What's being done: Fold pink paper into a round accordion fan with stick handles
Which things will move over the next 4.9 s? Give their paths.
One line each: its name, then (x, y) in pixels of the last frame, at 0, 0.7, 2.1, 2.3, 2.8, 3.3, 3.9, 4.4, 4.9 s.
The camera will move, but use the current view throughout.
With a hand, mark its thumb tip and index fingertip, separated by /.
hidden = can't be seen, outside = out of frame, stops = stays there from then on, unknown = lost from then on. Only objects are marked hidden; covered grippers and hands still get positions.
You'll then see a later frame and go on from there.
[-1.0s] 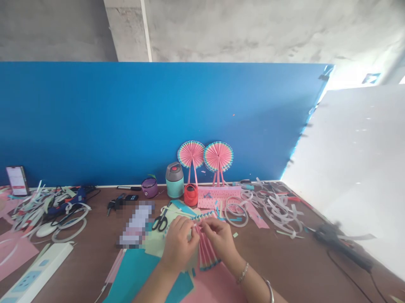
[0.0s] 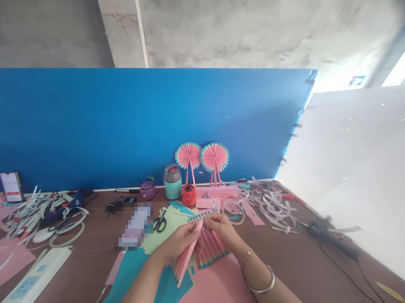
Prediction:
pink pleated paper with teal edges: (205, 208) (180, 231) (186, 237) (187, 238) (193, 243) (194, 247) stops
pink pleated paper with teal edges: (211, 242) (209, 239) (214, 250) (215, 253) (214, 259) stops
right hand: (204, 218)/(203, 225) (208, 229)/(204, 215) (205, 219)/(205, 224) (209, 218)/(208, 224) (204, 222)/(205, 225) (203, 225)/(201, 226) stops

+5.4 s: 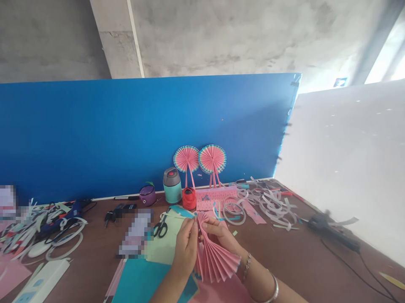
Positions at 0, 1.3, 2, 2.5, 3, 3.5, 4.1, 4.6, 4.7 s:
pink pleated paper with teal edges: (197, 251) (199, 250) (198, 246) (197, 245) (187, 232) stops
pink pleated paper with teal edges: (214, 252) (214, 251) (209, 253) (205, 251) (189, 234) (189, 233) stops
left hand: (198, 223)/(205, 228) (200, 225)/(207, 223) (201, 223)/(206, 218) (193, 219)/(198, 215) (181, 212)/(185, 212) (181, 212)/(182, 214) (178, 211)/(179, 212) stops
right hand: (203, 226)/(203, 224) (202, 225)/(204, 226) (199, 225)/(202, 231) (194, 234)/(199, 233) (197, 248)/(198, 245) (196, 242)/(206, 247) (197, 244)/(203, 250) (196, 247)/(204, 247) (194, 246)/(204, 247)

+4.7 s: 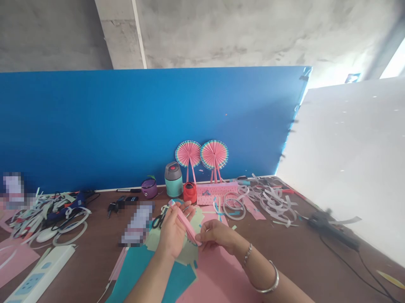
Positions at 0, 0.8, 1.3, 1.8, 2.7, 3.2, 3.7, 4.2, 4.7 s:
pink pleated paper with teal edges: (185, 223) (183, 222) (193, 233) (193, 211) (191, 213) (188, 215) (187, 215) (188, 217) (191, 210)
pink pleated paper with teal edges: (187, 224) (184, 223) (194, 233) (196, 212) (195, 212) (194, 215) (194, 214) (199, 216) (202, 209)
left hand: (178, 205)/(180, 205) (172, 207)/(173, 205) (187, 207)/(191, 207) (199, 215)/(199, 209) (196, 213)/(198, 214) (193, 212)/(195, 213) (194, 213)/(196, 211) (194, 213)/(197, 208) (204, 227)/(202, 211)
right hand: (194, 238)/(203, 240) (192, 241)/(193, 241) (203, 214)/(193, 219) unknown

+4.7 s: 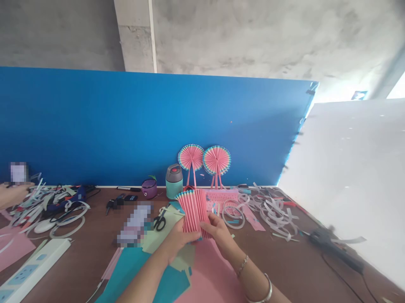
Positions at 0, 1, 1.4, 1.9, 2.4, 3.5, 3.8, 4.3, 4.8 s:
pink pleated paper with teal edges: (201, 214) (195, 208) (196, 209) (197, 209) (197, 210) (196, 211) (196, 211) (195, 211) (190, 212)
left hand: (202, 233)/(200, 215) (196, 225)/(195, 212) (197, 229)/(196, 213) (198, 228)/(193, 213) (197, 231)/(196, 216) (192, 235)/(198, 219) (193, 234)/(198, 217) (185, 217)/(187, 223) (184, 216)/(185, 226)
right hand: (201, 223)/(199, 217) (199, 229)/(198, 225) (202, 233)/(199, 223) (201, 234)/(196, 228) (202, 235)/(196, 228) (202, 240)/(196, 226) (200, 236)/(199, 213) (202, 230)/(198, 225) (202, 233)/(197, 235)

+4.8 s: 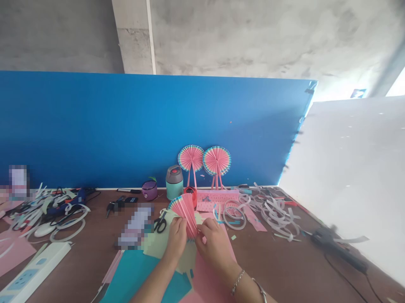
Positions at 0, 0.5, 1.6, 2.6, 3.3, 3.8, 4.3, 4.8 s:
pink pleated paper with teal edges: (184, 215) (191, 211) (193, 211) (193, 210) (199, 213) (193, 211) (200, 213) (195, 215)
pink pleated paper with teal edges: (191, 214) (196, 211) (199, 211) (200, 210) (204, 215) (197, 212) (205, 215) (200, 215)
left hand: (185, 217)/(186, 227) (194, 221)/(196, 229) (194, 230)/(200, 226) (193, 230)/(197, 225) (188, 234)/(197, 228) (184, 231)/(192, 223) (192, 233)/(200, 222) (193, 233)/(197, 231)
right hand: (203, 234)/(198, 237) (204, 232)/(198, 233) (204, 236)/(199, 237) (199, 237)/(200, 244) (205, 237)/(204, 244) (204, 236)/(208, 240) (200, 230)/(199, 227) (204, 231)/(201, 226)

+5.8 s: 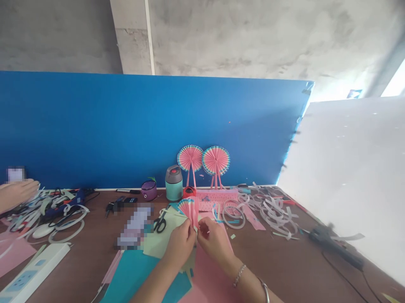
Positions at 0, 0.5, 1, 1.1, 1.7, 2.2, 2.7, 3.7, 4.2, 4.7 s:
pink pleated paper with teal edges: (189, 215) (190, 216) (191, 216) (191, 216) (191, 217) (197, 221) (195, 219) (182, 218) (180, 218) (180, 221)
pink pleated paper with teal edges: (196, 215) (196, 217) (200, 227) (200, 230) (199, 235) (206, 235) (204, 220) (206, 232) (201, 241) (201, 233)
left hand: (190, 228)/(191, 235) (186, 229)/(190, 234) (191, 225)/(193, 232) (190, 226)/(193, 232) (190, 225)/(192, 234) (195, 230)/(196, 239) (187, 228)/(190, 234) (195, 219)/(190, 220) (194, 216)/(189, 224) (193, 215)/(189, 223)
right hand: (202, 233)/(199, 231) (206, 233)/(202, 226) (196, 238)/(196, 214) (197, 238)/(194, 216) (205, 215)/(194, 221) (203, 239)/(196, 220) (211, 232)/(204, 218) (210, 237)/(200, 228) (205, 251)/(191, 237) (205, 237)/(197, 235)

